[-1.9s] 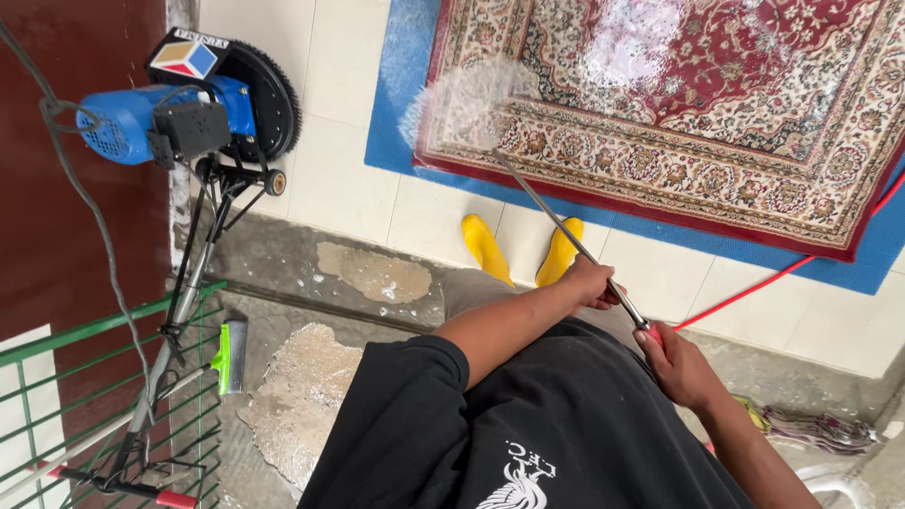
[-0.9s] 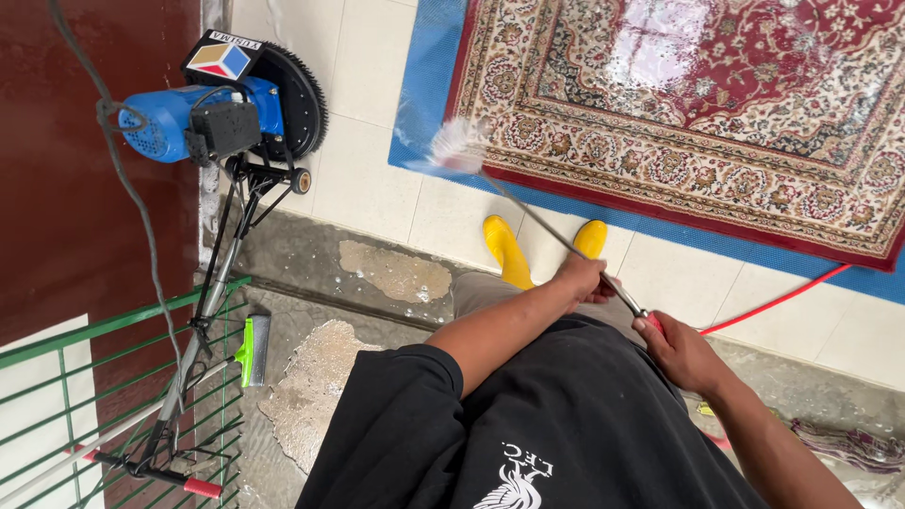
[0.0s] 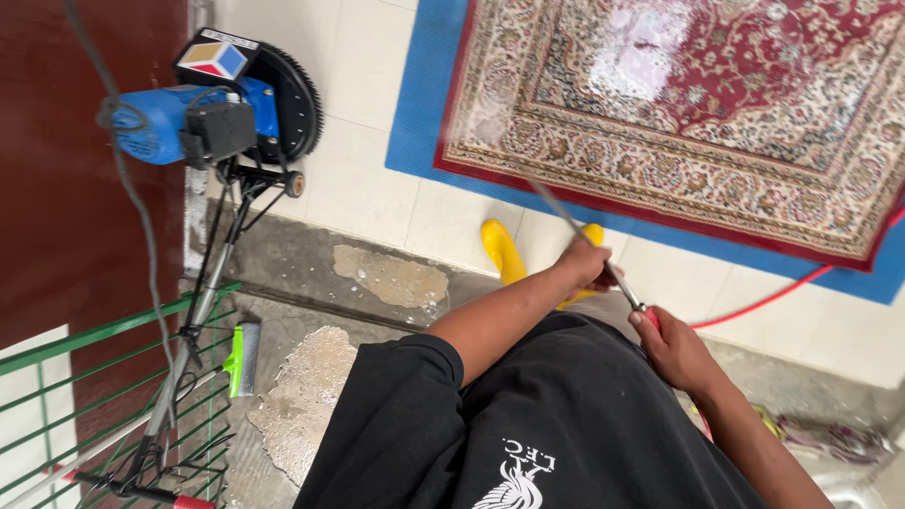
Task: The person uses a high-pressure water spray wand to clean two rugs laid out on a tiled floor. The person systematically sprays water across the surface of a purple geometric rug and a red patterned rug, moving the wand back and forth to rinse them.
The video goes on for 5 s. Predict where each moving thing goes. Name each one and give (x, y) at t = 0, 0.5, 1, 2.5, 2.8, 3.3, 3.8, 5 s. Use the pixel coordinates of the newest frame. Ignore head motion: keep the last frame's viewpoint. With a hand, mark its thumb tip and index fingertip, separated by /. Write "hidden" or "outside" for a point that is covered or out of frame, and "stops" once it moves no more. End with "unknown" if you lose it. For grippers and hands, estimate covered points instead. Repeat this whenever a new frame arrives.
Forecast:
metal spray wand with red grip: (588, 245) (597, 220) (684, 303) outside outside outside outside outside
left hand: (609, 250)/(608, 250) (629, 243)/(618, 236) (696, 315)/(702, 331) outside outside outside outside outside
right hand: (635, 314)/(643, 333) (656, 316)/(660, 330) (761, 384)/(760, 395) outside outside outside outside outside

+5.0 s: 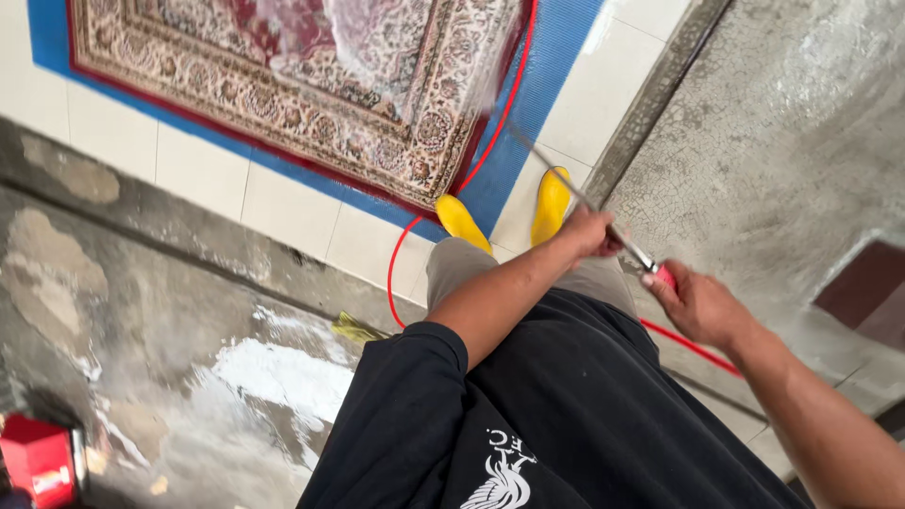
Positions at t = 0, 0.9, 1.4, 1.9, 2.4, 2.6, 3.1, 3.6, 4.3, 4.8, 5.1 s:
metal spray wand with red grip: (590, 208) (513, 291) (465, 321) (506, 323) (748, 398) (745, 392) (644, 377) (550, 291) (521, 253) (516, 163) (510, 52)
red water hose: (481, 163) (481, 163) (481, 163) (481, 163) (542, 404) (558, 408) (504, 18) stops
left hand: (613, 218)/(619, 232) (544, 283)/(554, 293) (496, 309)/(504, 313) (542, 312)/(536, 301) (764, 387)/(788, 398) (775, 389)/(789, 394) (674, 374)/(674, 372) (588, 296)/(571, 278) (559, 266)/(555, 255) (548, 184)/(534, 171) (560, 83)/(541, 70)
right hand: (643, 279)/(659, 287) (554, 356)/(572, 365) (502, 389)/(524, 395) (582, 396)/(589, 393) (859, 460)/(874, 459) (878, 470)/(880, 467) (723, 459)/(732, 455) (619, 372)/(626, 373) (556, 333)/(573, 346) (558, 244)/(576, 256) (569, 150)/(589, 158)

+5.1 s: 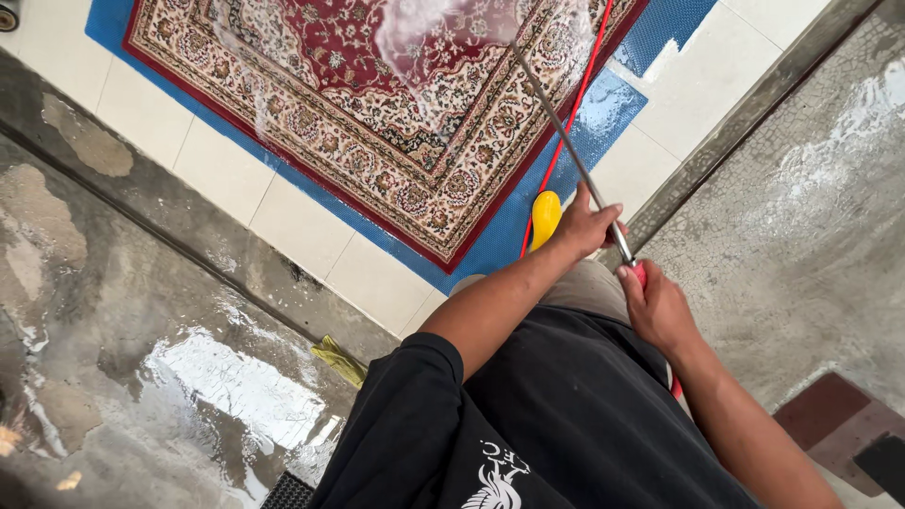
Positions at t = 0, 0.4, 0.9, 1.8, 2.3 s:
metal spray wand with red grip: (583, 173) (612, 200) (542, 187) (436, 184) (343, 120)
left hand: (620, 208)/(602, 190) (633, 212)/(623, 200) (564, 197)/(554, 190) (465, 178)/(463, 180) (388, 130)/(383, 119)
right hand: (623, 271)/(634, 279) (648, 267)/(659, 286) (601, 246)/(604, 241) (447, 222)/(467, 231) (369, 183)/(394, 197)

